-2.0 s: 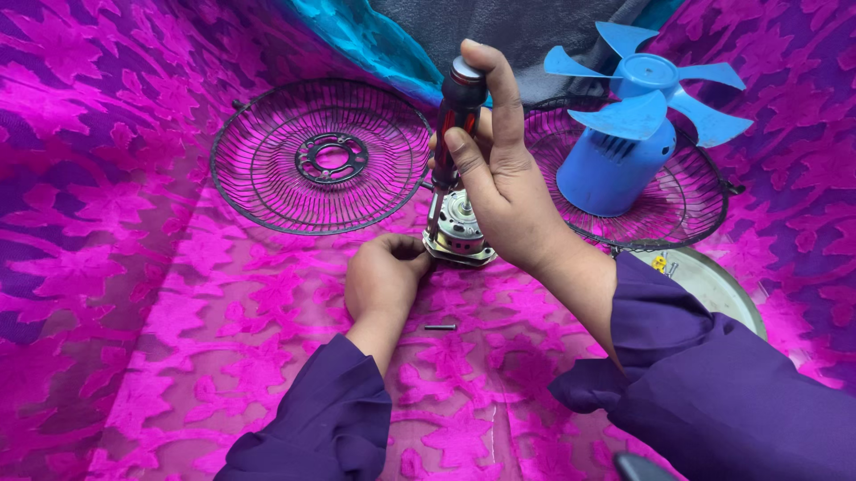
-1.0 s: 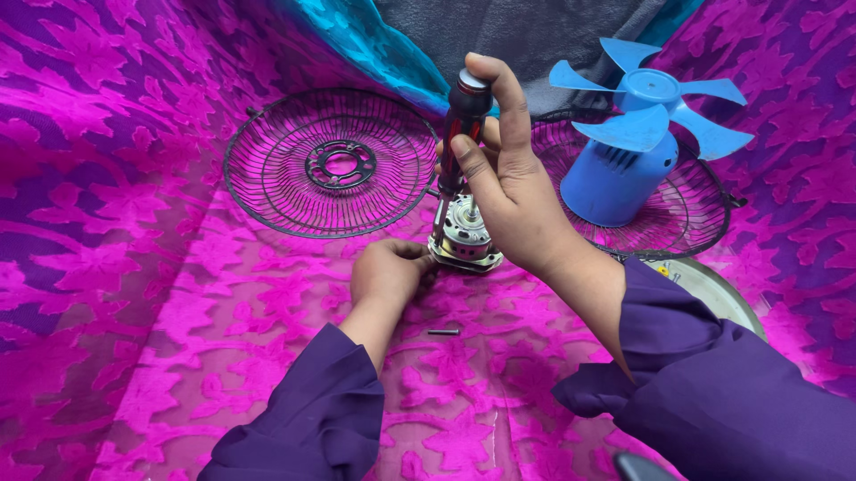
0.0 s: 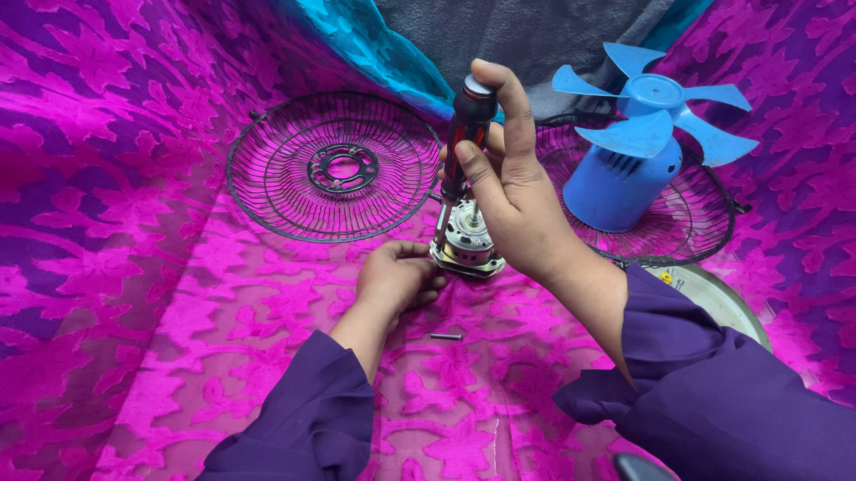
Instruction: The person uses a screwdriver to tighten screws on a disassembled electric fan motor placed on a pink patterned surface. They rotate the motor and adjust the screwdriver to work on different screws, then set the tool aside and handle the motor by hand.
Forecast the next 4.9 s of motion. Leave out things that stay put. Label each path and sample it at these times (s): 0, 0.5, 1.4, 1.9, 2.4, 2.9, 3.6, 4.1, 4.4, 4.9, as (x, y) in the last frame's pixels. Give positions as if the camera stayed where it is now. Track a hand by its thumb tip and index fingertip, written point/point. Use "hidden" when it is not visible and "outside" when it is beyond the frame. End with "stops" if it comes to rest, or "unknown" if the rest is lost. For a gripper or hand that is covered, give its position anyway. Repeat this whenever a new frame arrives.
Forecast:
red and black screwdriver: (463, 150) (459, 152) (442, 145) (452, 146) (454, 148) (455, 151) (458, 150) (463, 160) stops
left hand: (433, 263)/(427, 252) (427, 252)/(431, 251) (443, 257)/(431, 249) (442, 259)/(430, 249) (445, 259)/(430, 252) (443, 259)/(433, 253) (444, 273)/(430, 257) (458, 274)/(445, 259) (466, 279)/(448, 260) (468, 284)/(433, 259)
right hand: (460, 152)/(493, 76) (441, 155)/(481, 80) (436, 105)/(466, 73) (454, 110)/(486, 79) (445, 116)/(477, 81) (450, 105)/(462, 74) (460, 101)/(466, 68) (440, 185)/(490, 95) (438, 182)/(491, 91) (440, 176)/(498, 81)

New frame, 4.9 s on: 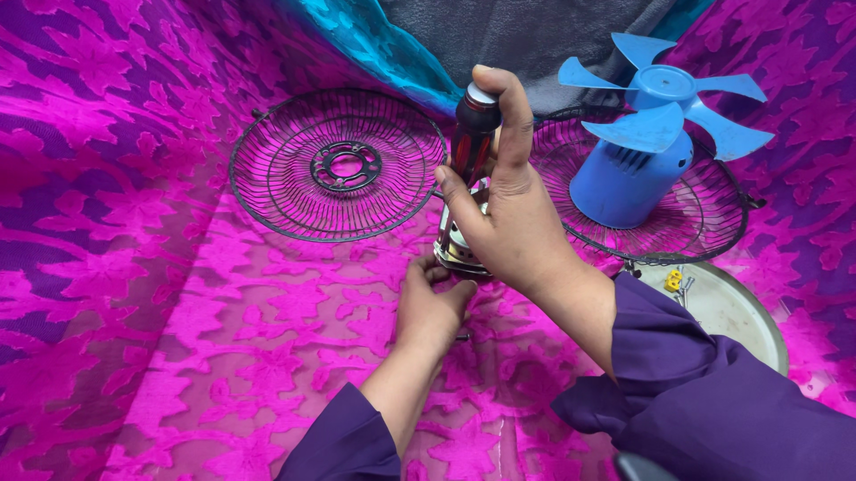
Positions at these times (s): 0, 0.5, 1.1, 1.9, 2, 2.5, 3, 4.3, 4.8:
red and black screwdriver: (467, 154) (467, 152) (471, 152) (469, 154) (468, 154) (457, 149) (446, 149) (460, 152) (461, 153)
left hand: (471, 284)/(435, 259) (476, 280)/(449, 260) (479, 287)/(444, 269) (471, 288)/(439, 269) (475, 287)/(431, 257) (462, 282)/(442, 259) (452, 278)/(446, 261) stops
right hand: (442, 176)/(500, 79) (444, 178)/(501, 83) (445, 175)/(504, 77) (444, 178)/(505, 84) (444, 180)/(506, 87) (473, 109)/(473, 74) (446, 96)/(459, 92) (460, 107)/(476, 79) (461, 91)/(484, 84)

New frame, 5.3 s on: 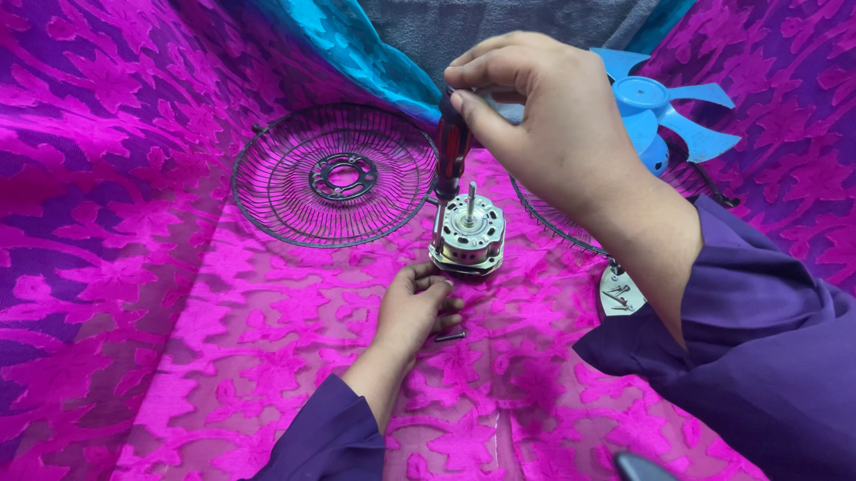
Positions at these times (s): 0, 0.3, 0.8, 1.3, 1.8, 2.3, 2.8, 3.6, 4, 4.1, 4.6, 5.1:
right hand: (447, 97)/(449, 78) (445, 112)/(462, 89) (449, 110)/(456, 83) (454, 111)/(461, 88) (454, 100)/(463, 86) (453, 111)/(473, 92) (447, 113)/(465, 95) (439, 194)/(466, 81) (443, 190)/(477, 83) (440, 187)/(473, 81) (440, 184)/(473, 80) (476, 103)/(456, 65)

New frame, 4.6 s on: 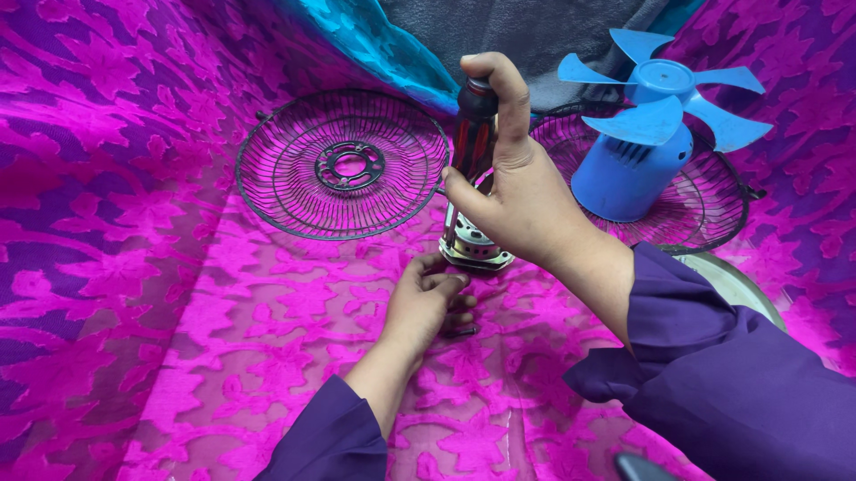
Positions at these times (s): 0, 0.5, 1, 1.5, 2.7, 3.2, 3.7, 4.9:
right hand: (447, 173)/(483, 67) (485, 91)/(466, 52) (460, 93)/(481, 79) (463, 100)/(459, 74) (461, 97)/(458, 73) (465, 112)/(472, 88) (458, 120)/(459, 86) (460, 109)/(476, 89)

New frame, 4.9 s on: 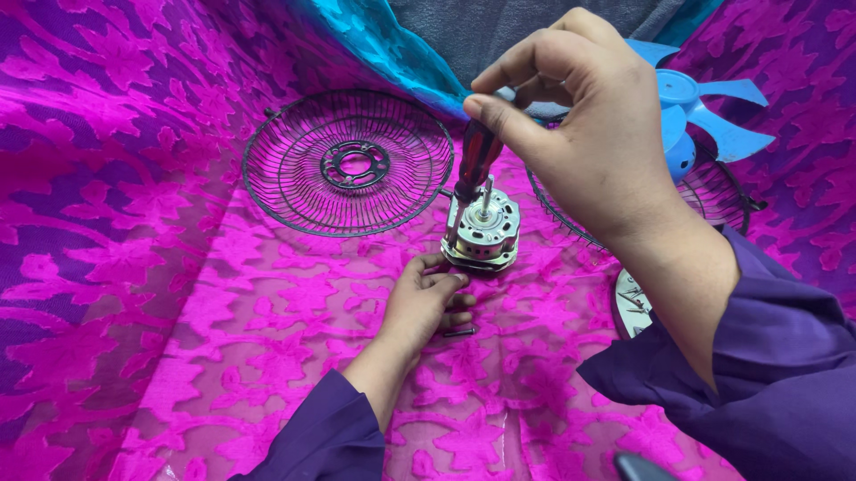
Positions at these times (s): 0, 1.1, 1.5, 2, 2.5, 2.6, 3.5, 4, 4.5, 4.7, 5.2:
right hand: (475, 110)/(491, 90) (479, 98)/(487, 83) (483, 98)/(486, 90) (476, 105)/(486, 89) (470, 116)/(491, 95) (468, 115)/(495, 95) (456, 119)/(479, 97) (467, 113)/(488, 100) (465, 135)/(489, 92) (457, 182)/(490, 62) (466, 184)/(510, 65)

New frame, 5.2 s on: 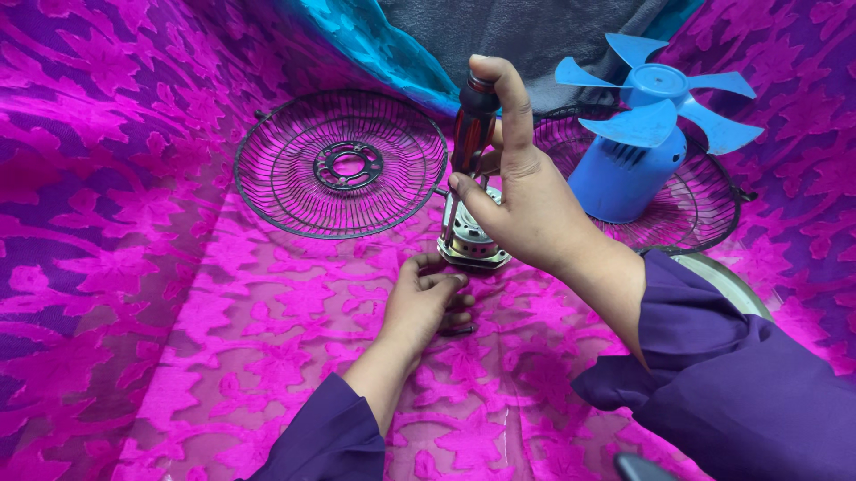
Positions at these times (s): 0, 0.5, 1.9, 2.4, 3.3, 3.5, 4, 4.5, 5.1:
red and black screwdriver: (468, 143) (466, 142) (460, 153) (463, 146) (456, 146) (452, 147) (459, 143) (462, 147) (485, 161)
silver metal fan motor: (475, 232) (473, 230) (478, 228) (478, 229) (475, 234) (475, 236) (481, 247) (483, 251) (497, 251)
left hand: (460, 279)/(443, 260) (434, 246)/(438, 248) (445, 251)/(442, 253) (445, 252)/(441, 254) (443, 255)/(440, 256) (442, 258)/(438, 258) (450, 266)/(439, 259) (459, 275)/(447, 260) (467, 276)/(457, 256)
right hand: (453, 183)/(491, 66) (451, 179)/(490, 65) (445, 105)/(468, 96) (461, 96)/(474, 80) (451, 141)/(459, 72) (443, 144)/(456, 76) (441, 152)/(464, 64) (450, 172)/(476, 79) (474, 184)/(542, 81)

